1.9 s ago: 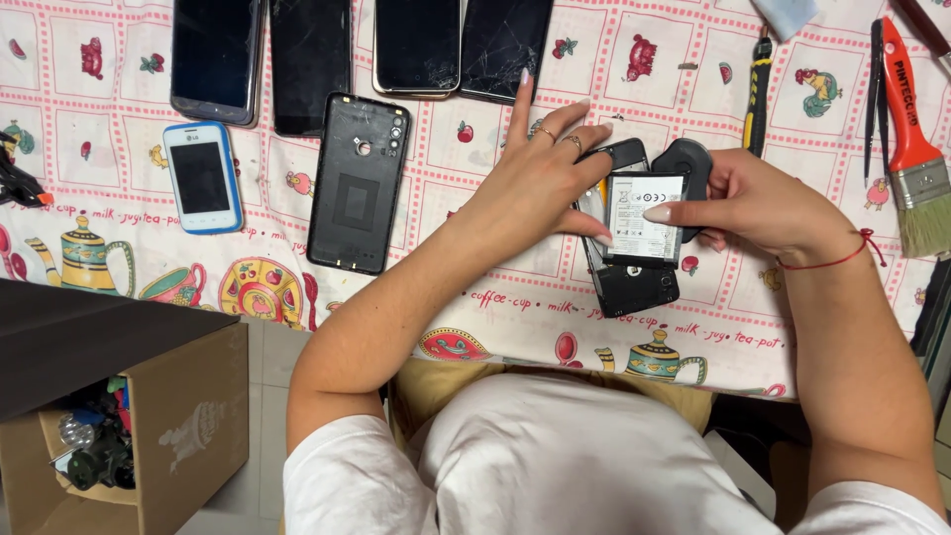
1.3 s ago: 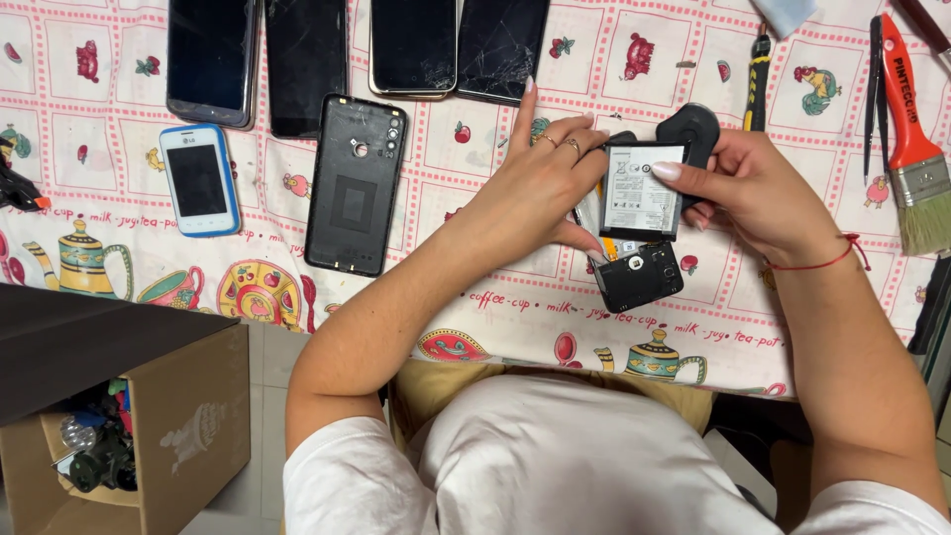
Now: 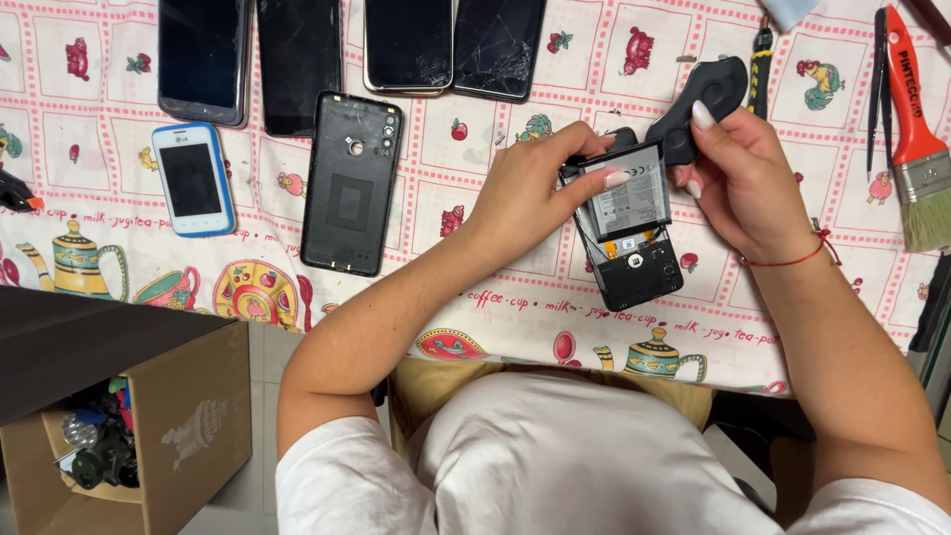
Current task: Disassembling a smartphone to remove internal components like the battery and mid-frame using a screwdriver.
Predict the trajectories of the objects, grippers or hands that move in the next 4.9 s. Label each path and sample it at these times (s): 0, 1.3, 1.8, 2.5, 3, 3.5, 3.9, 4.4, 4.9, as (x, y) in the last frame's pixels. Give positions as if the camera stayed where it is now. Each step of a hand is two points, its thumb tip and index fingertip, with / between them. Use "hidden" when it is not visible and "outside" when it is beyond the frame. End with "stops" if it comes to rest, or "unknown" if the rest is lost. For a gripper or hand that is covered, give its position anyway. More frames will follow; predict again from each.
opened black smartphone body: (627, 221) (623, 234) (615, 229) (620, 250) stops
phone battery with white label: (626, 193) (613, 237) (606, 246) (615, 273) (604, 277) (603, 278) (604, 278) (604, 278) (614, 273)
black curved pry tool: (695, 113) (775, 87) (731, 107) (679, 127) (677, 130) (682, 122) (681, 120) (679, 121) (703, 85)
left hand: (613, 174)/(601, 156) (577, 292)/(654, 189) (646, 266)/(598, 185) (611, 328)/(592, 223) (588, 337)/(593, 228) (585, 329)/(598, 227) (587, 329)/(599, 229) (586, 328)/(594, 229) (604, 340)/(604, 240)
right hand: (695, 115)/(688, 147) (761, 88)/(750, 153) (719, 106)/(708, 134) (676, 134)/(659, 160) (674, 137)/(659, 165) (680, 132)/(661, 162) (678, 130)/(657, 163) (674, 130)/(650, 164) (690, 128)/(706, 120)

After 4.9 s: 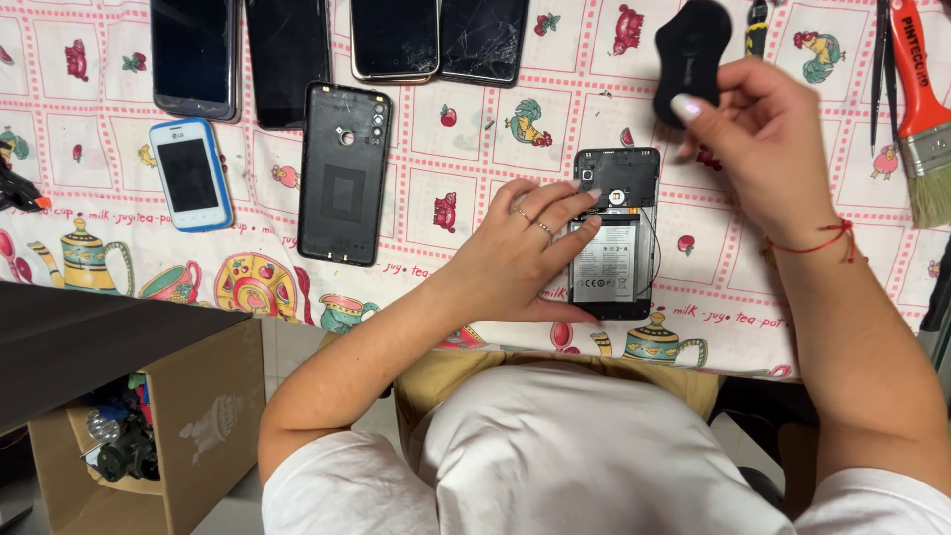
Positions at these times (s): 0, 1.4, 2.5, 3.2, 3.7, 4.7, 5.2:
black curved pry tool: (691, 62) (652, 87) (653, 84) (654, 82) (658, 80) (820, 22) (812, 13)
black and yellow screwdriver: (755, 42) (755, 42) (755, 42) (755, 42) (755, 42) (755, 42) (769, 28)
left hand: (597, 325)/(595, 225) (596, 311)/(608, 263) (586, 303)/(622, 287) (582, 286)/(611, 280) (594, 302)/(610, 280) (585, 266)/(608, 255) (607, 326)/(625, 257)
right hand: (679, 108)/(696, 99) (660, 119)/(665, 122) (661, 115)/(667, 117) (660, 115)/(664, 116) (663, 111)/(671, 112) (844, 11)/outside (783, 43)/(820, 41)

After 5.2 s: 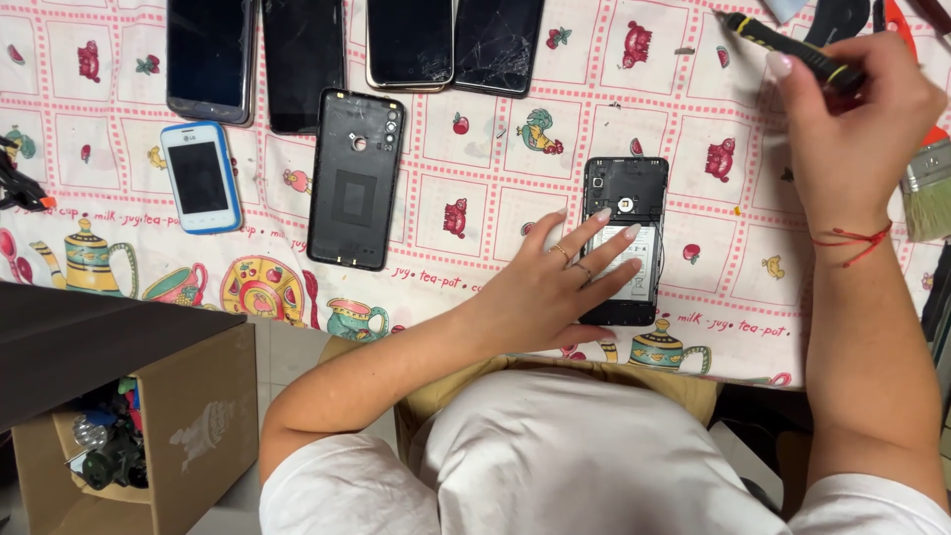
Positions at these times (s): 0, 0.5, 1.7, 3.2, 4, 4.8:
black and yellow screwdriver: (788, 49) (767, 118) (725, 162) (725, 171) (708, 205) (703, 204)
right hand: (788, 63)/(824, 62) (782, 98)/(867, 32) (715, 142)/(757, 120) (717, 155)/(755, 140) (713, 218)/(746, 185) (697, 218)/(699, 200)

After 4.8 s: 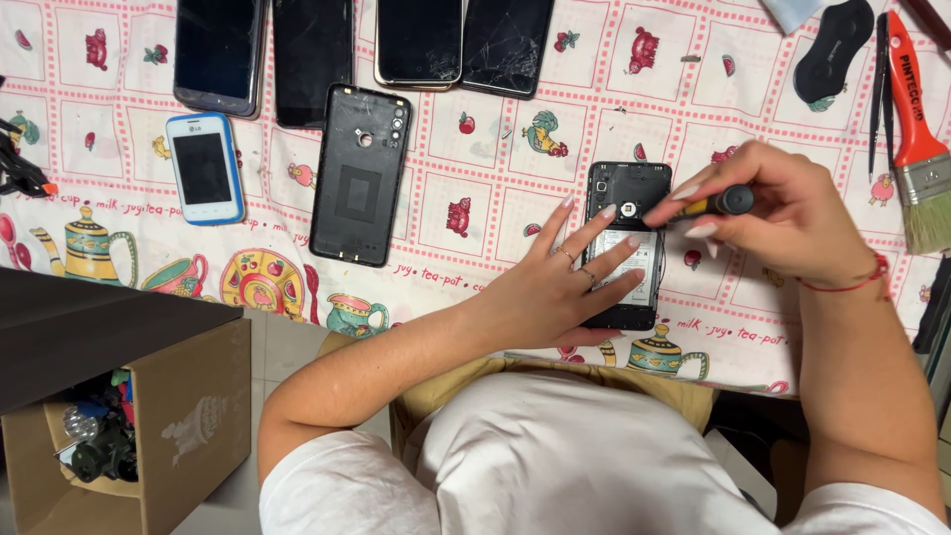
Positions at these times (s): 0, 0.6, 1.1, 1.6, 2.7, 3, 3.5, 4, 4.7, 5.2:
black and yellow screwdriver: (706, 207) (719, 202) (722, 204) (710, 193) (707, 198) (716, 203) (724, 204) (715, 200) (720, 193) (702, 195)
right hand: (697, 222)/(700, 204) (720, 216)/(730, 196) (720, 220)/(732, 187) (722, 223)/(704, 186) (709, 213)/(690, 197) (707, 224)/(719, 193) (702, 221)/(697, 225) (712, 212)/(706, 172) (704, 204)/(717, 175) (699, 206)/(684, 166)

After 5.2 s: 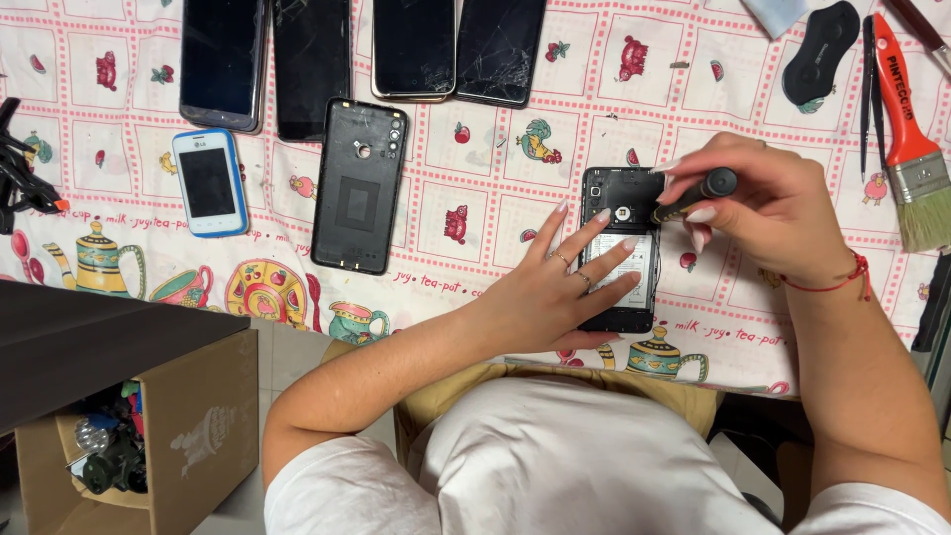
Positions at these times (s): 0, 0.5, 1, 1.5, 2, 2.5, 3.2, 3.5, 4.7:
black and yellow screwdriver: (692, 198) (702, 189) (703, 199) (713, 197) (706, 210) (685, 221) (692, 195) (693, 196) (705, 199)
right hand: (689, 209)/(674, 170) (688, 221)/(690, 186) (698, 210)/(677, 204) (711, 208)/(718, 187) (704, 230)/(705, 196) (697, 234)/(657, 226) (699, 198)/(675, 195) (684, 215)/(705, 183) (688, 205)/(679, 213)

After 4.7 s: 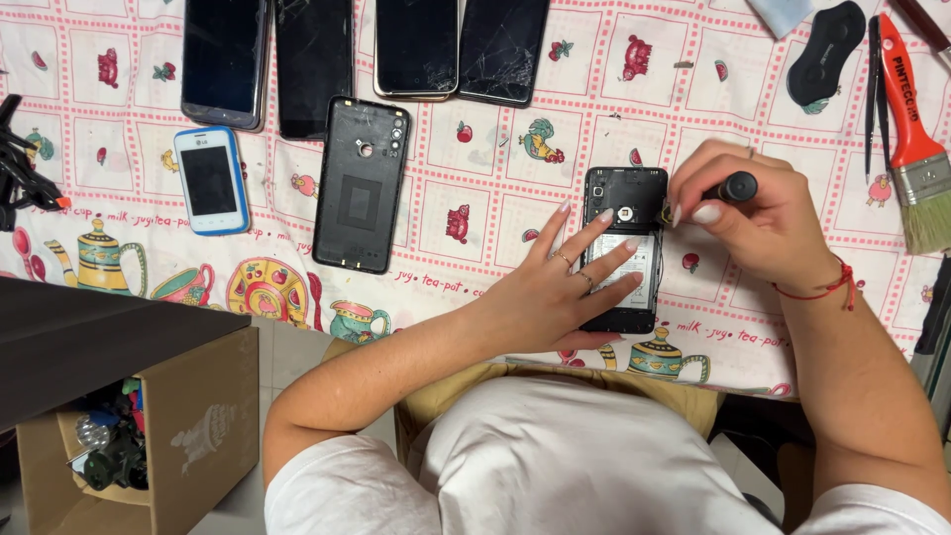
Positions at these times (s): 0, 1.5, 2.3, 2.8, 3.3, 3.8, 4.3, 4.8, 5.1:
black and yellow screwdriver: (709, 199) (710, 189) (725, 199) (722, 201) (722, 207) (724, 192) (728, 172) (762, 133) (722, 120)
left hand: (626, 342)/(637, 279) (626, 340)/(638, 280) (620, 344)/(634, 284) (615, 348)/(634, 284) (618, 343)/(618, 279) (616, 347)/(614, 285) (603, 344)/(608, 285) (596, 357)/(638, 271) (597, 357)/(636, 271)
right hand: (692, 205)/(682, 213) (700, 211)/(687, 187) (705, 220)/(709, 207) (710, 217)/(684, 202) (713, 225)/(680, 207) (713, 216)/(685, 181) (719, 173)/(712, 177) (766, 123)/(756, 114) (737, 113)/(731, 108)

